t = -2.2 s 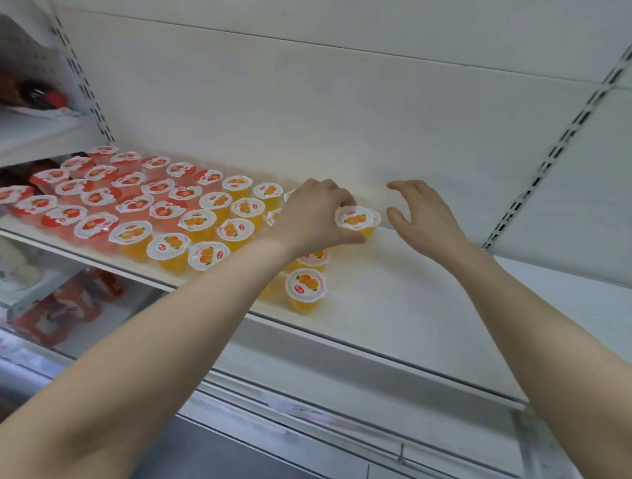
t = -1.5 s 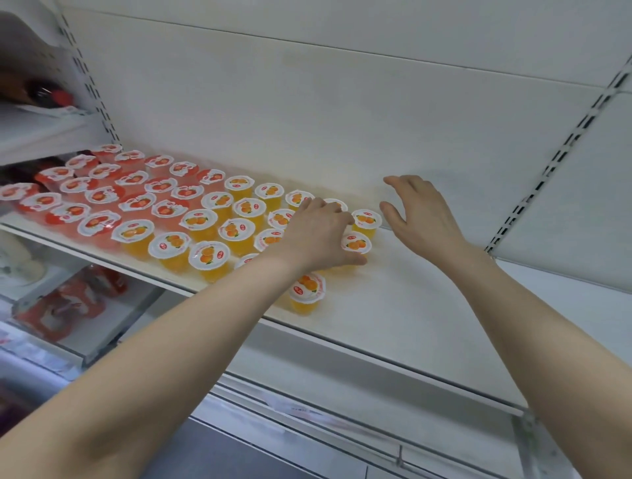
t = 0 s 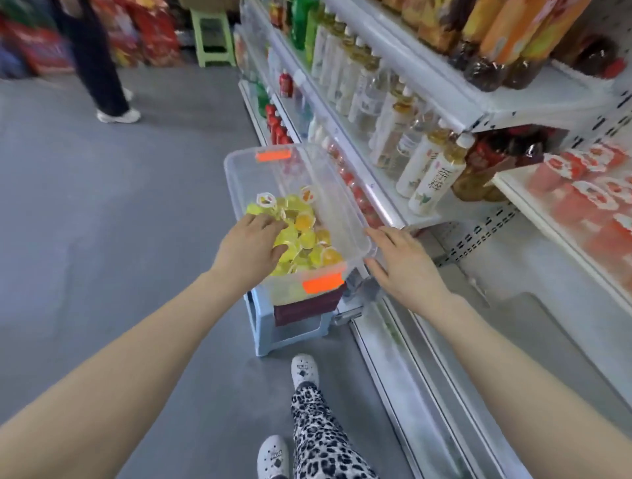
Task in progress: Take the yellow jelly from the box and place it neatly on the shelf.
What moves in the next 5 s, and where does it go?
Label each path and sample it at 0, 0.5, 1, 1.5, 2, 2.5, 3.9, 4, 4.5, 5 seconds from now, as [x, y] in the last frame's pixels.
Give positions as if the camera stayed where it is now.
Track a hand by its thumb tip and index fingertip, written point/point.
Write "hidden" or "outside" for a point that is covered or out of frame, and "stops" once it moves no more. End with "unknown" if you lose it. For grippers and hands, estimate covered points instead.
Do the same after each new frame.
yellow jelly cup: [307, 195] [307, 195] hidden hidden hidden hidden [361, 216] [374, 219] outside outside
yellow jelly cup: [305, 221] [305, 221] [305, 221] [305, 221] [311, 224] [305, 221] [309, 205] [320, 208] [505, 279] outside
left hand: [283, 248]/[282, 226] [274, 208]/[273, 194] [271, 210]/[270, 199] [288, 201]/[290, 191] [303, 220]/[318, 215] [299, 228]/[304, 213] [310, 219]/[310, 193] [320, 223]/[321, 197] [509, 309]/[516, 275] outside
right hand: [369, 259]/[371, 238] [324, 210]/[313, 192] [310, 196]/[300, 194] [332, 216]/[321, 200] [337, 219]/[323, 207] [331, 223]/[321, 205] [351, 228]/[359, 202] [364, 231]/[375, 206] [626, 342]/outside outside

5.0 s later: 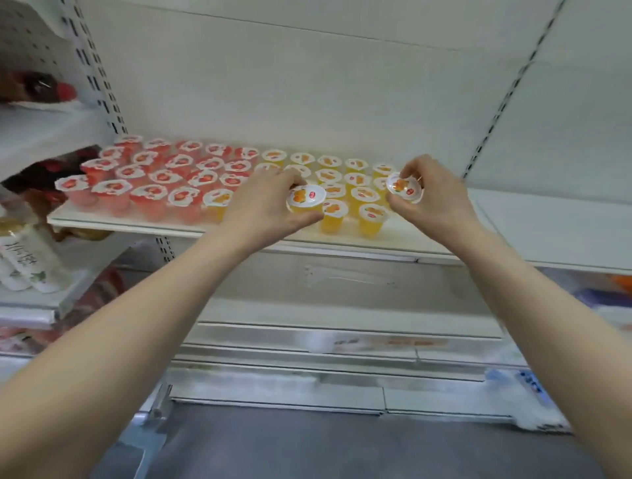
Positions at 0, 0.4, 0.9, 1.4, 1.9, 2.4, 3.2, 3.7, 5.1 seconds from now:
yellow jelly cup: [403, 189] [404, 207] [400, 201] stops
yellow jelly cup: [306, 200] [343, 193] [371, 193] [405, 222] [404, 221] hidden hidden hidden hidden
yellow jelly cup: [9, 419] [9, 419] [9, 419] [9, 419] [9, 419] [9, 419] [9, 419] hidden outside
left hand: [322, 215]/[304, 189] [358, 205]/[340, 175] [391, 206]/[369, 180] [417, 238]/[397, 209] [416, 229]/[393, 201] [262, 208]/[250, 191] outside outside outside
right hand: [391, 198]/[403, 181] [396, 214]/[403, 203] [398, 212]/[399, 197] [433, 195]/[429, 179] [426, 191]/[423, 173] [323, 204]/[322, 182] outside outside outside

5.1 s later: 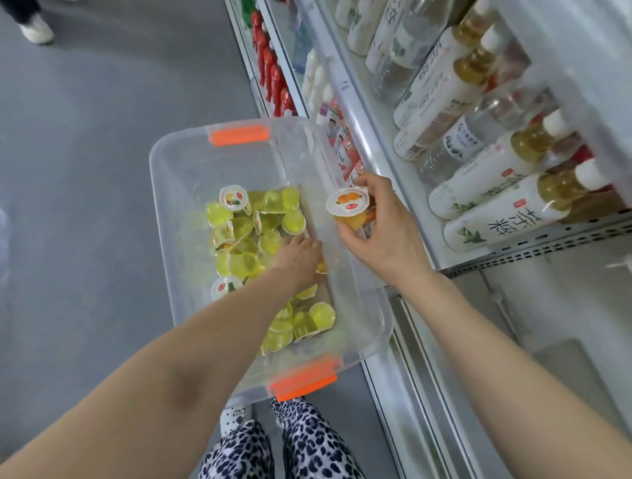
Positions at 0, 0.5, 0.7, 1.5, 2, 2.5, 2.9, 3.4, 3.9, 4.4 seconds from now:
yellow jelly cup: [351, 206] [356, 236] [371, 271] hidden hidden hidden hidden hidden hidden hidden
yellow jelly cup: [321, 266] [285, 255] [273, 266] outside hidden hidden hidden hidden hidden hidden
left hand: [325, 275]/[317, 245] [286, 243]/[295, 240] [289, 293]/[278, 248] outside unknown
right hand: [338, 221]/[356, 183] [339, 242]/[353, 216] [347, 271]/[375, 226] outside unknown

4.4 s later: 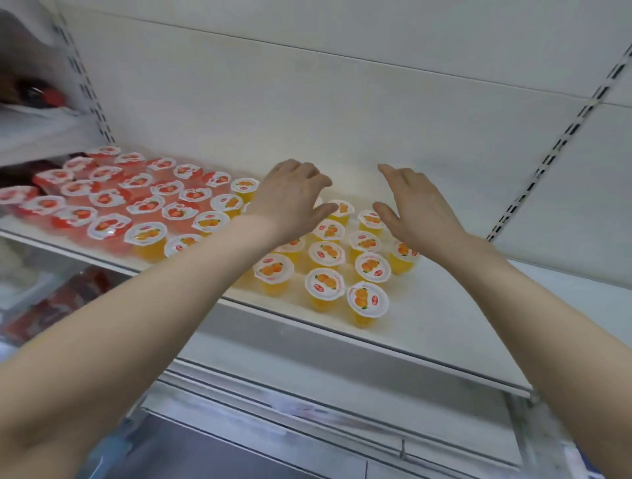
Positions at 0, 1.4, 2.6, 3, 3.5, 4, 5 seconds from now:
green jelly cup: hidden hidden outside outside outside outside [433, 306]
green jelly cup: hidden hidden hidden hidden outside outside [272, 336]
left hand: [336, 204]/[326, 181] outside outside outside outside outside [307, 342]/[296, 288]
right hand: [378, 203]/[385, 166] outside outside outside outside outside [416, 316]/[436, 296]

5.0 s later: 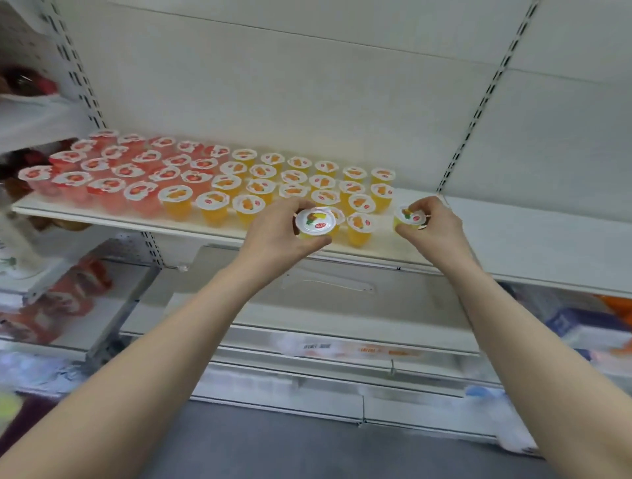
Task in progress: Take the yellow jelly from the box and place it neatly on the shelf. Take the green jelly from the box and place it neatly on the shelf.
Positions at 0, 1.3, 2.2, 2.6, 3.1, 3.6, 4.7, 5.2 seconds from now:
green jelly cup: [409, 219] [392, 207] stops
green jelly cup: [316, 223] [395, 228] [392, 232] stops
left hand: [331, 239]/[316, 208] [410, 239]/[387, 212] [221, 222]/[213, 207] outside outside outside outside outside
right hand: [398, 226]/[410, 212] [430, 204]/[422, 186] [286, 214]/[290, 193] [82, 288]/[88, 256] outside outside outside outside

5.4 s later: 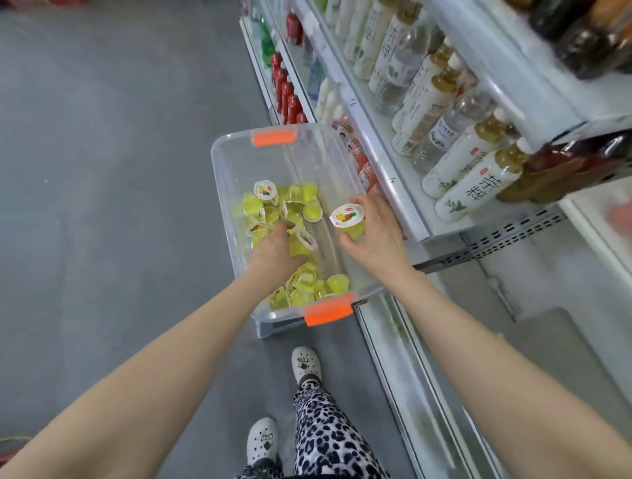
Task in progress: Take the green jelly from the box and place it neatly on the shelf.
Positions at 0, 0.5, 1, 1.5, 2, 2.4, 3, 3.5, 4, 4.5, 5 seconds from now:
green jelly cup: [349, 219] [468, 331] outside hidden outside outside outside outside outside outside hidden
green jelly cup: [301, 241] [377, 315] outside hidden hidden hidden hidden outside outside outside hidden
left hand: [306, 257]/[291, 226] [383, 347]/[374, 303] outside unknown
right hand: [342, 233]/[351, 207] [443, 335]/[471, 300] outside unknown

